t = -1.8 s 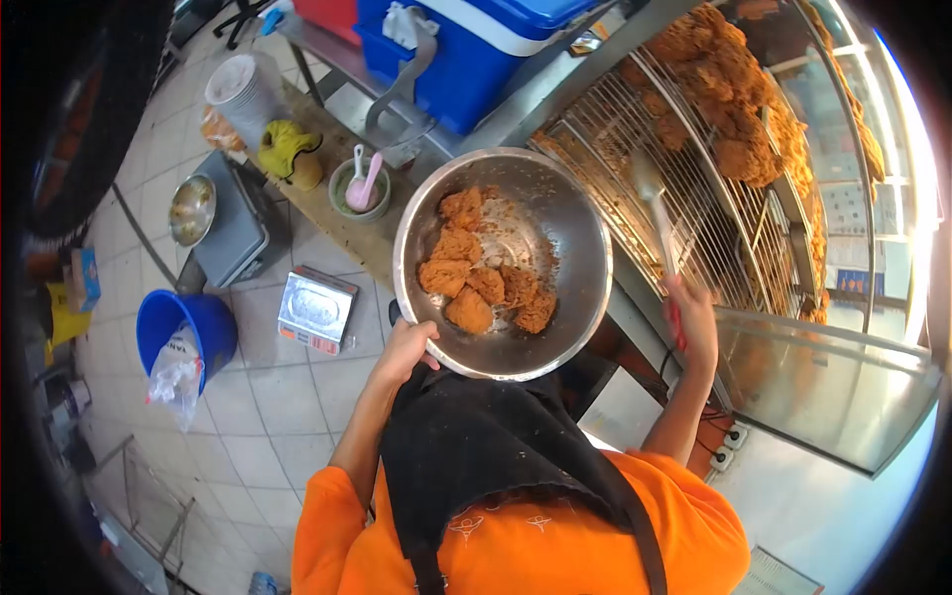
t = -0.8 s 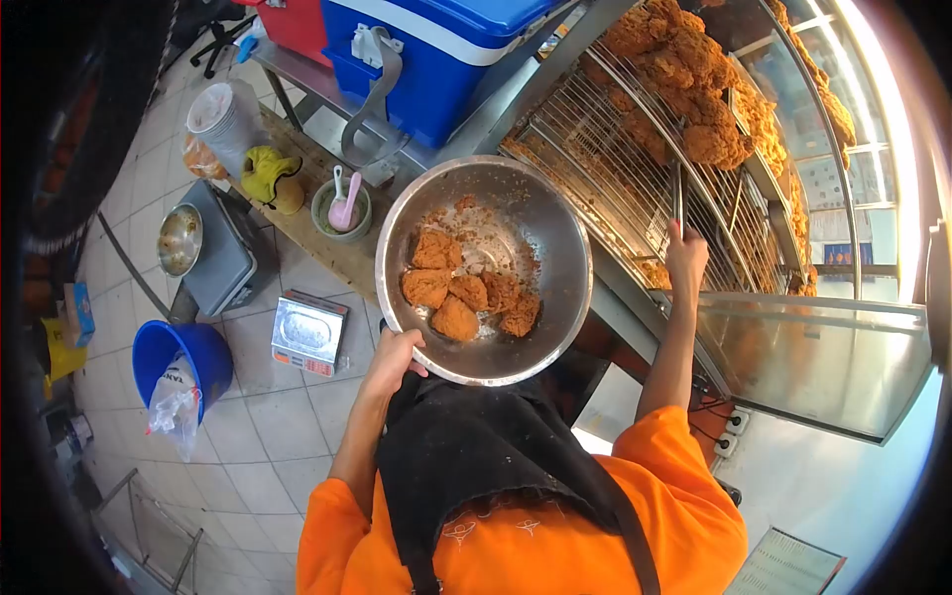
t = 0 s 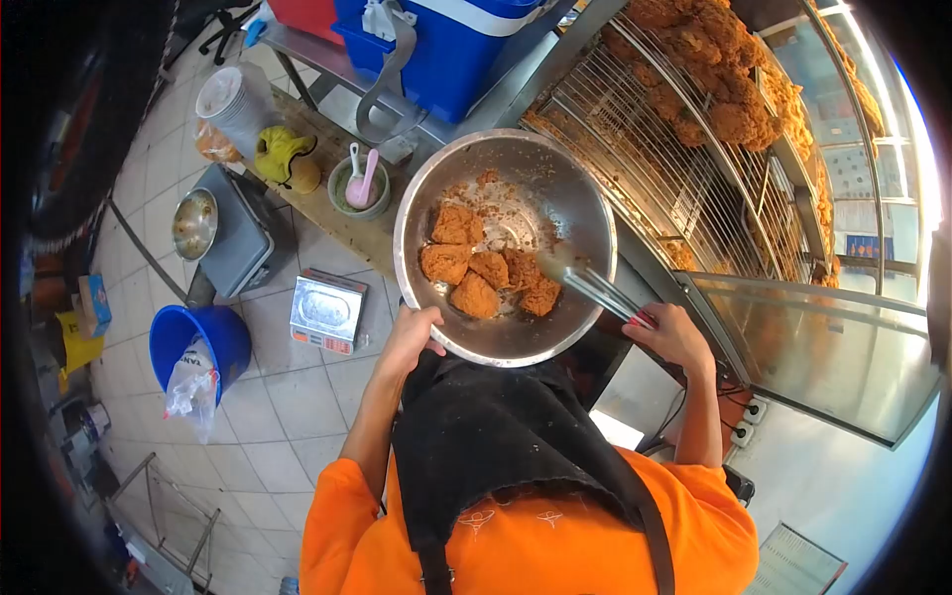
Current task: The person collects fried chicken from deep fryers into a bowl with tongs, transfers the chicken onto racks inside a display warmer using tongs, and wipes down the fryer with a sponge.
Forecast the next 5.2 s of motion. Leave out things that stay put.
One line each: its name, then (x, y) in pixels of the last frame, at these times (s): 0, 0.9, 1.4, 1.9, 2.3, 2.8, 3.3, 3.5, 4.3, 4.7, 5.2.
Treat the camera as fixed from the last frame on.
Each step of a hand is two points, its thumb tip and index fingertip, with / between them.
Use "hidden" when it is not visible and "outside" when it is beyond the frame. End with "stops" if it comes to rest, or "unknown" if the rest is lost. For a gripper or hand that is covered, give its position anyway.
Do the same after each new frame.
red-handled metal tongs: (598, 290) (664, 132) (550, 248) (666, 150) (529, 257) (618, 228) (686, 195) (601, 254) (692, 197) (634, 276) (537, 278)
fried chicken piece: (521, 269) (609, 53) stops
fried chicken piece: (489, 268) (518, 231) (511, 197) (640, 86) (632, 82) stops
fried chicken piece: (457, 225) (460, 228) (459, 229) (461, 229) (457, 227) (566, 142) (654, 116) stops
fried chicken piece: (445, 262) (448, 266) (447, 267) (449, 265) (448, 263) (453, 250) (458, 260) (457, 259) (688, 140) (685, 151) (685, 151)
fried chicken piece: (474, 296) (478, 302) (478, 303) (478, 303) (475, 302) (474, 298) (488, 303) (489, 302) (491, 303) (488, 301) (505, 232)
right hand: (630, 327)/(644, 327) (667, 176)/(670, 192) (581, 286)/(593, 282) (673, 190)/(685, 198) (564, 296)/(568, 304) (631, 265)/(621, 277) (690, 238)/(688, 250) (636, 304)/(641, 311) (695, 216)/(677, 237) (657, 318)/(669, 314) (575, 323)/(580, 324)

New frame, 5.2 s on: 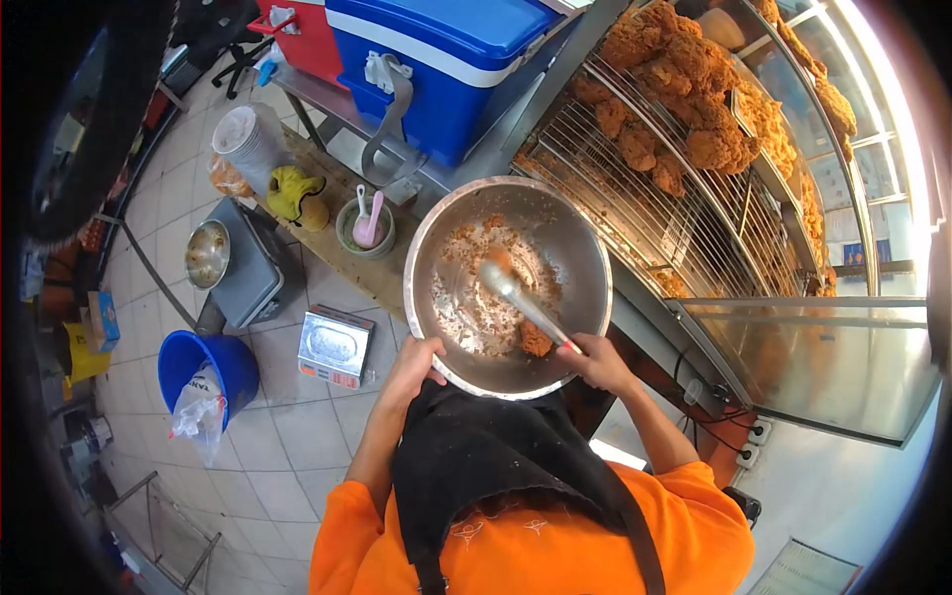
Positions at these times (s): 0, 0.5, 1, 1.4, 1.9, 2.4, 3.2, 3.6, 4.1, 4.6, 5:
large steel bowl: (507, 287) (508, 289) (520, 288) (523, 293) (536, 308) (544, 312) (446, 375) (462, 538) outside (76, 387) (67, 440)
red-handled metal tongs: (528, 309) (660, 179) (583, 359) (590, 309) (629, 148) (548, 323) (443, 346) (432, 380) (288, 478) (102, 446) (63, 427)
fried chicken piece: (497, 266) (645, 138) hidden hidden hidden hidden hidden hidden hidden hidden hidden
fried chicken piece: (535, 338) (539, 335) (544, 335) (549, 279) (620, 117) (633, 126) hidden hidden hidden hidden hidden
glass warmer door: (811, 366) (811, 366) (811, 366) (811, 366) (811, 366) (811, 366) (779, 296) (803, 213) (803, 213) (803, 213) hidden
left hand: (443, 344)/(448, 345) (443, 344)/(448, 342) (447, 346)/(447, 339) (440, 343)/(442, 337) (443, 347)/(448, 345) (441, 349)/(445, 345) (426, 427)/(427, 424) (447, 450)/(449, 446) (355, 545)/(357, 529) (114, 404)/(118, 399) (88, 443)/(90, 439)
right hand: (565, 351)/(571, 351) (658, 212)/(671, 225) (616, 392)/(637, 373) (616, 338)/(614, 360) (630, 137)/(619, 164) (575, 376)/(583, 364) (645, 279)/(657, 279) (620, 306)/(624, 308) (607, 455)/(611, 447) (185, 284)/(195, 282) (83, 367)/(87, 365)

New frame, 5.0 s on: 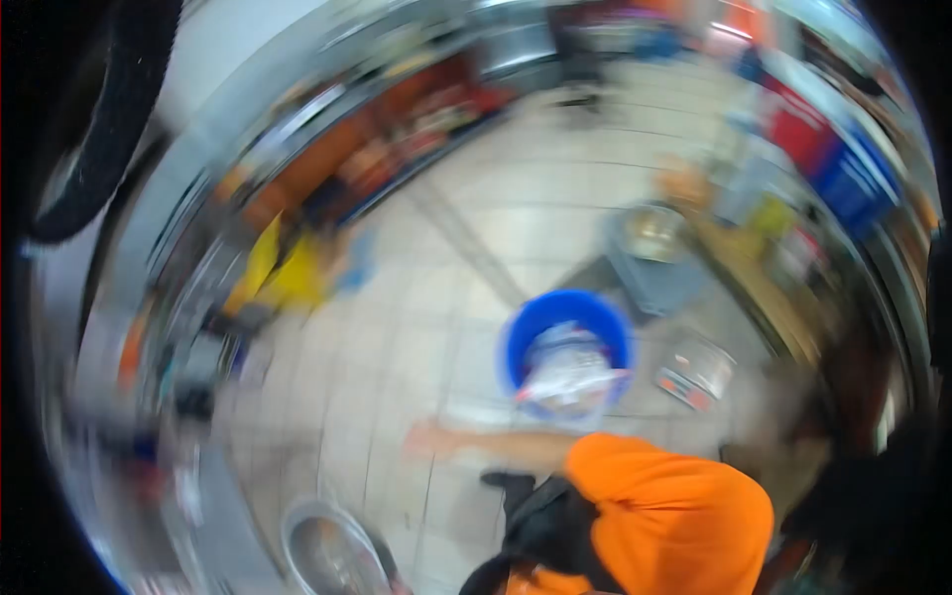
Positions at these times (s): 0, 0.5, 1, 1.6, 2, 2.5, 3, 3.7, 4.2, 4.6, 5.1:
large steel bowl: (336, 553) (181, 505) (172, 489) (149, 452) hidden hidden hidden hidden hidden hidden hidden
red-handled metal tongs: (316, 537) (193, 506) (181, 492) hidden hidden hidden hidden hidden hidden hidden hidden
red-handled fryer basket: hidden (175, 224) (175, 224) (175, 224) (173, 217) (181, 210) stops
yellowish sponge: hidden hidden hidden (131, 294) (131, 294) (131, 294) (131, 294) (131, 294) (130, 294) (141, 278) (150, 273)
left hand: (380, 549)/(381, 544) (213, 524)/(211, 521) (192, 508)/(201, 508) (160, 386)/(170, 391) (164, 384)/(172, 388) (148, 366)/(153, 369) (161, 419)/(167, 422) (127, 363)/(133, 366) (119, 335)/(123, 335) (120, 313)/(121, 311) (122, 306)/(122, 304)
right hand: (415, 453)/(414, 451) (380, 359)/(388, 360) (234, 322)/(240, 321) (143, 273)/(147, 263) (155, 242)/(155, 242) (165, 227)/(165, 228) (158, 253)/(159, 248) (121, 310)/(125, 308) (128, 300)/(129, 293) (136, 284)/(139, 279) (147, 281)/(147, 271)

